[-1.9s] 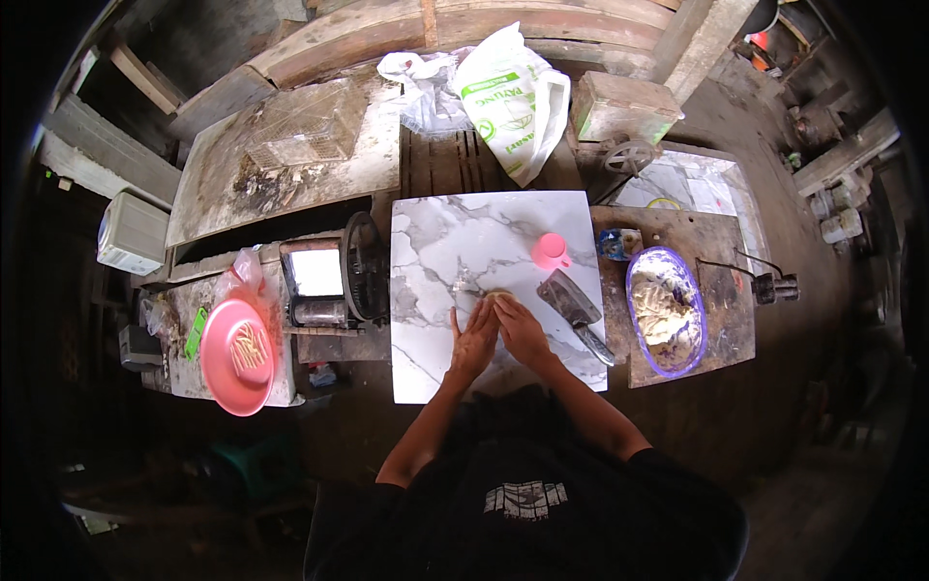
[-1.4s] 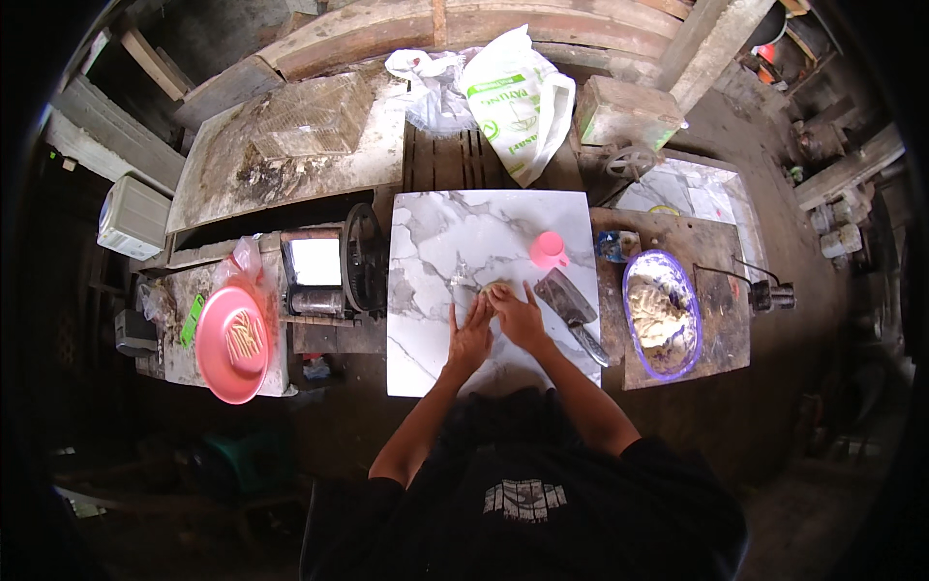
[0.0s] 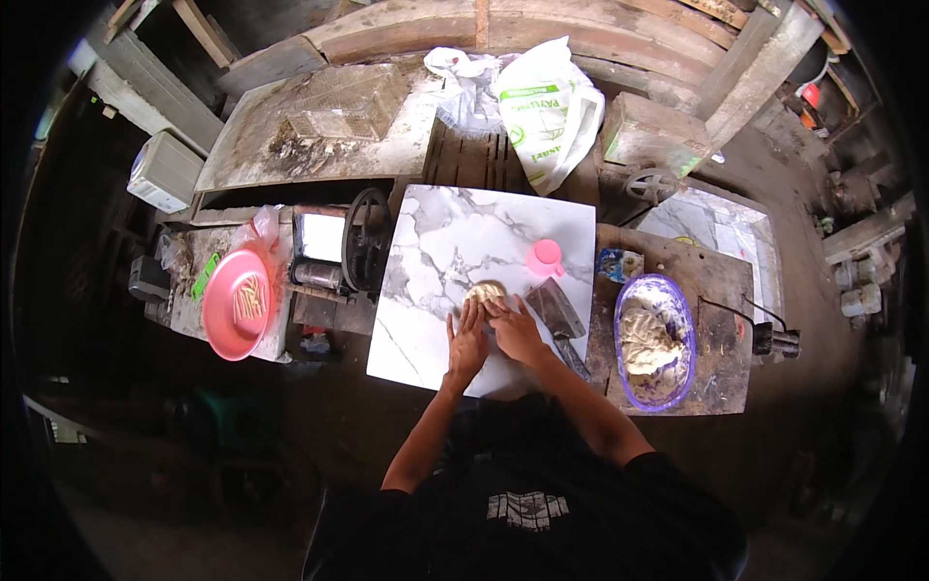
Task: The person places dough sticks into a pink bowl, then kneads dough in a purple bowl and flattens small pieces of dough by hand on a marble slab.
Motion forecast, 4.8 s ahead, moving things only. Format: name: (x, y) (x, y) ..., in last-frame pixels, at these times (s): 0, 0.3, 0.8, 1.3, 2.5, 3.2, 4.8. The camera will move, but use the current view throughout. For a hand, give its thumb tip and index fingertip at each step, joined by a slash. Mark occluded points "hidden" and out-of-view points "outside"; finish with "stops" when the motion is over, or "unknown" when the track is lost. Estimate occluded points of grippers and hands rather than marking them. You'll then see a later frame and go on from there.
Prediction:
small pink plastic cup: (544, 259) (544, 259) (544, 259) (544, 259) (544, 259) (544, 259) (509, 303)
left hand: (480, 336)/(479, 307) (472, 330)/(474, 300) (479, 325)/(478, 300) (468, 305)/(459, 279) (480, 332)/(477, 304) (475, 341)/(477, 315) (470, 338)/(474, 315)
right hand: (497, 333)/(486, 322) (496, 325)/(489, 321) (490, 309)/(477, 289) (484, 300)/(481, 273) (493, 330)/(483, 308) (494, 322)/(478, 308) (502, 327)/(521, 296)

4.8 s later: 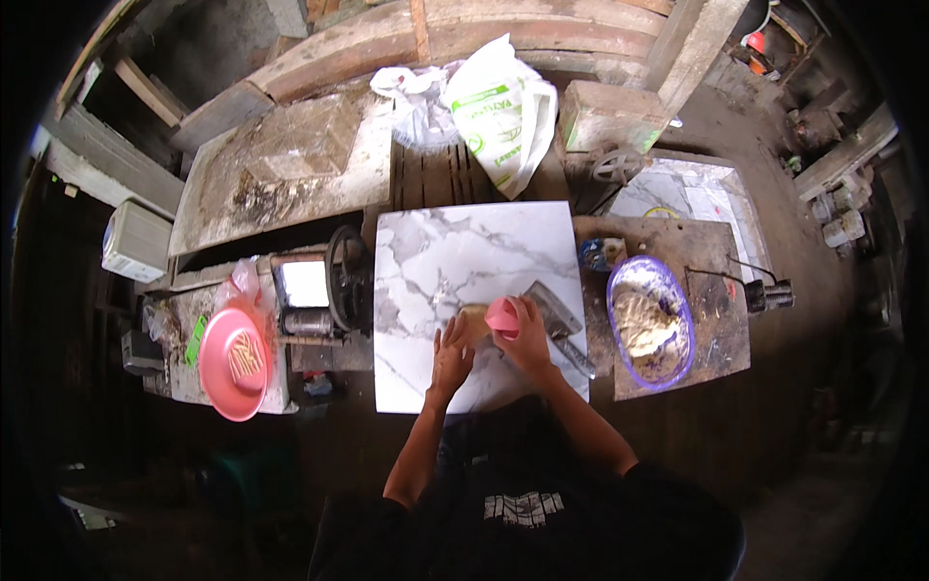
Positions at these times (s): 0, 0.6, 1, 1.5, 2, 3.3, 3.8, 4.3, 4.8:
small pink plastic cup: (504, 317) (493, 316) (484, 307) (480, 318) (493, 320) hidden hidden hidden (459, 325)
small piece of dough: (475, 320) (505, 296) (494, 317) (486, 299) (502, 294) hidden hidden (500, 320) (498, 316)
left hand: (469, 352)/(468, 330) (489, 355)/(490, 335) (479, 343)/(479, 324) (471, 351)/(474, 333) (481, 351)/(484, 332) (467, 340)/(465, 321) (461, 347)/(458, 327) (462, 350)/(457, 331) (452, 344)/(451, 328)
right hand: (499, 336)/(511, 302) (496, 331)/(499, 312) (483, 288)/(489, 284) (482, 326)/(486, 316) (492, 336)/(500, 322) (460, 292)/(463, 285) (455, 300)/(458, 293) (456, 315)/(459, 307) (458, 326)/(461, 318)

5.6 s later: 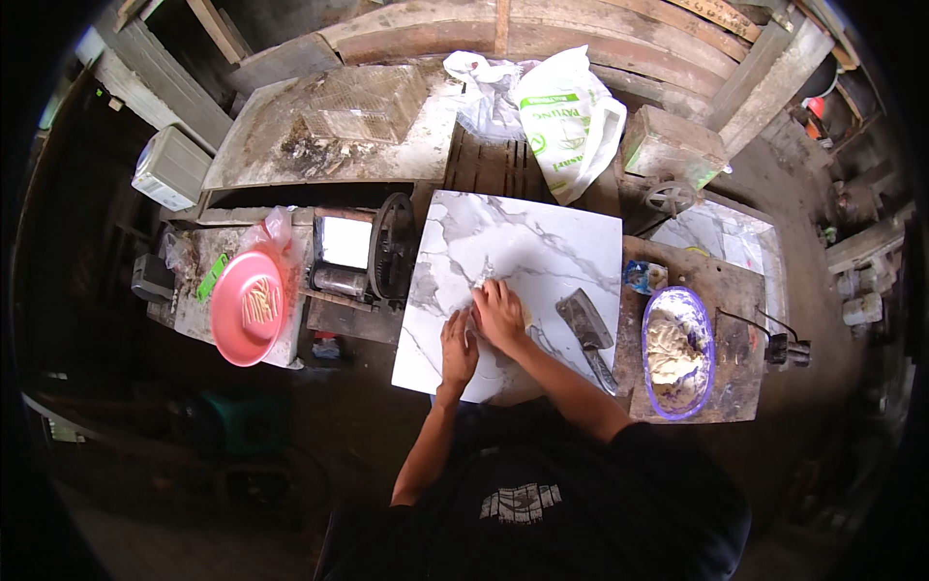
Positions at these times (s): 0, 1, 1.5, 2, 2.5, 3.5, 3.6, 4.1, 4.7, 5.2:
small pink plastic cup: (483, 308) (501, 313) (511, 316) (507, 315) (504, 309) (498, 300) (498, 300) (504, 327) (511, 304) (511, 314)
small piece of dough: (517, 312) (501, 298) (507, 301) (504, 298) (504, 306) (503, 322) (503, 322) (503, 306) (505, 328) (504, 316)
left hand: (468, 339)/(465, 313) (471, 327)/(469, 303) (483, 333)/(489, 309) (476, 337)/(483, 316) (462, 333)/(465, 314) (465, 335)/(469, 315) (466, 333)/(468, 313) (471, 339)/(478, 317) (476, 336)/(481, 315) (473, 331)/(476, 308)
right hand: (479, 313)/(480, 301) (475, 314)/(477, 307) (500, 346)/(499, 330) (492, 335)/(491, 322) (477, 298)/(483, 297) (485, 271)/(492, 273) (483, 272)/(488, 274) (484, 350)/(488, 330) (509, 268)/(515, 266) (484, 326)/(488, 312)

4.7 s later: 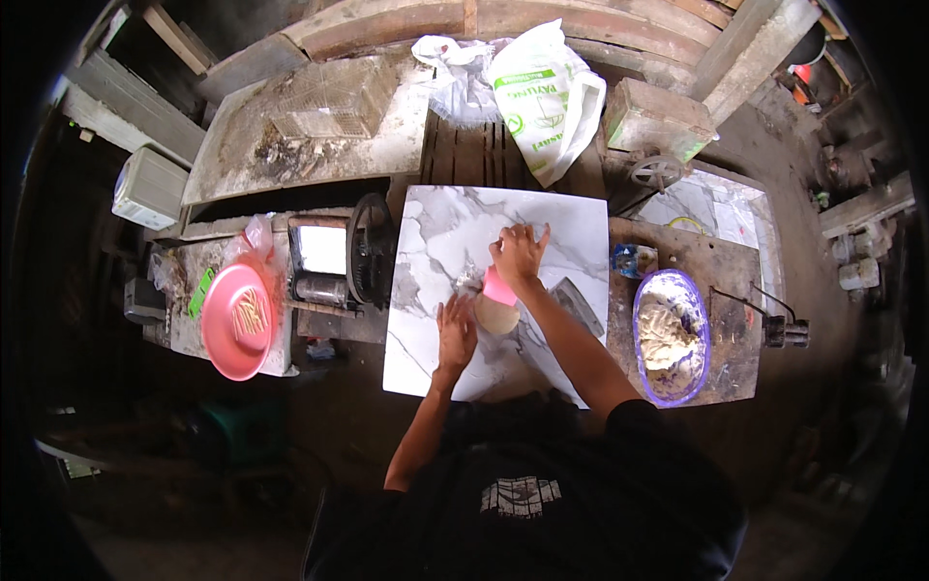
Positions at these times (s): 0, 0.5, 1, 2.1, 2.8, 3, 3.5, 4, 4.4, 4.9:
small pink plastic cup: (501, 286) (502, 297) (504, 308) (492, 324) (496, 311) (497, 316) (497, 318) (498, 328) stops
small piece of dough: (496, 312) (495, 300) (493, 288) (491, 297) (494, 288) (494, 288) (496, 308) (498, 329) (499, 346) (498, 344)
left hand: (468, 322)/(471, 300) (465, 317)/(466, 294) (478, 321)/(481, 298) (482, 327)/(486, 306) (484, 312)/(487, 301) (487, 313)/(489, 301) (483, 315)/(492, 307) (475, 308)/(483, 316) (473, 290)/(480, 301) (471, 287)/(478, 297)
right hand: (496, 251)/(502, 248) (476, 311)/(479, 297) (487, 335)/(483, 314) (485, 332)/(490, 311) (489, 318)/(494, 303) (488, 324)/(492, 315) (488, 322)/(494, 317) (491, 310)/(497, 316) (488, 294)/(495, 302) (485, 290)/(492, 297)

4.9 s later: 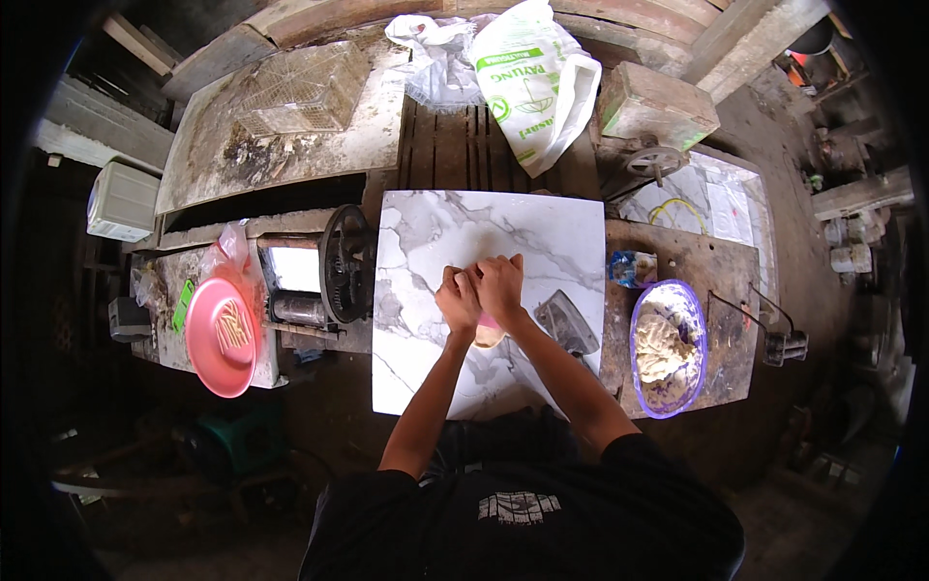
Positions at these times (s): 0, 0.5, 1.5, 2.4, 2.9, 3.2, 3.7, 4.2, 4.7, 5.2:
small pink plastic cup: (488, 317) (483, 312) (472, 264) (491, 283) (492, 285) (491, 291) (494, 292) (492, 293) (493, 287) (494, 280)
small piece of dough: (488, 333) (485, 333) (480, 299) (479, 252) (479, 262) (487, 306) (491, 313) (483, 275) (481, 273) (486, 294)
left hand: (458, 274)/(465, 283) (462, 267)/(455, 262) (457, 298)/(453, 290) (473, 285)/(471, 257) (476, 303)/(475, 274) (480, 315)/(477, 287) (491, 332)/(478, 300) (490, 330)/(479, 295) (469, 317)/(466, 285) (475, 307)/(475, 286)
right hand: (472, 276)/(479, 283) (476, 267)/(480, 271) (460, 252)/(465, 244) (484, 303)/(491, 281) (482, 289)/(488, 279) (478, 266)/(486, 269) (483, 246)/(488, 250) (486, 281)/(487, 266) (482, 301)/(482, 288) (480, 263)/(482, 252)

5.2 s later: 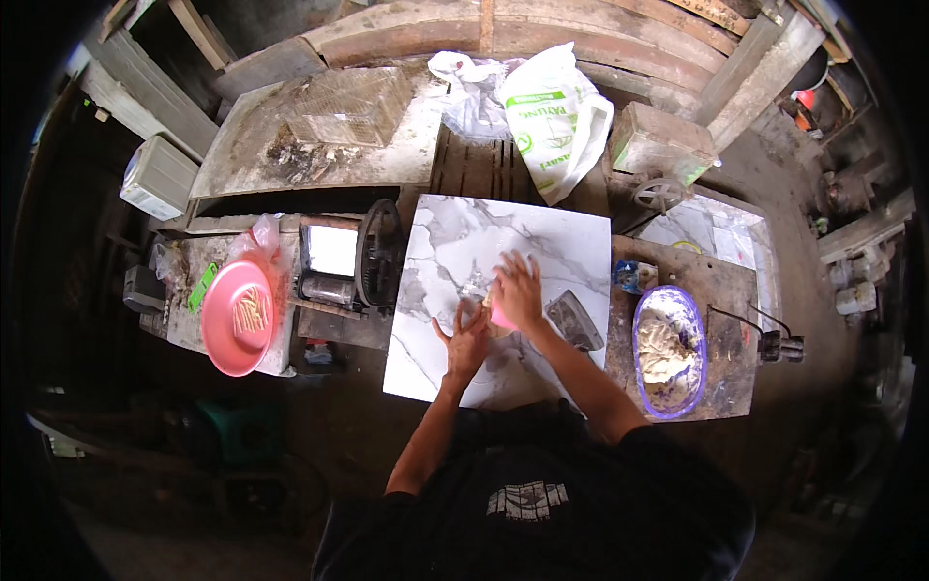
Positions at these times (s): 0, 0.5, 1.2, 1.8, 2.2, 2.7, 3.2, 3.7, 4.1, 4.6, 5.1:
small pink plastic cup: (504, 312) (506, 300) (497, 301) (491, 299) (486, 298) (506, 273) (496, 319) (501, 313) (507, 294) (510, 313) (525, 294)
small piece of dough: (495, 324) (500, 322) (498, 321) (499, 331) (493, 324) (498, 308) (495, 289) (493, 306) (492, 296) (494, 308) (487, 300)
left hand: (484, 338)/(485, 318) (483, 340)/(485, 320) (484, 342)/(485, 320) (486, 347)/(485, 327) (482, 342)/(483, 325) (484, 332)/(483, 310) (477, 329)/(479, 305) (480, 341)/(484, 317) (482, 330)/(481, 306) (491, 343)/(480, 316) (483, 317)/(471, 297)
right hand: (491, 295)/(494, 285) (499, 267)/(504, 259) (493, 282)/(499, 279) (482, 301)/(489, 293) (474, 307)/(478, 289) (492, 285)/(501, 253) (483, 330)/(489, 303) (491, 322)/(496, 313) (491, 308)/(496, 289) (492, 312)/(497, 291) (506, 310)/(522, 284)

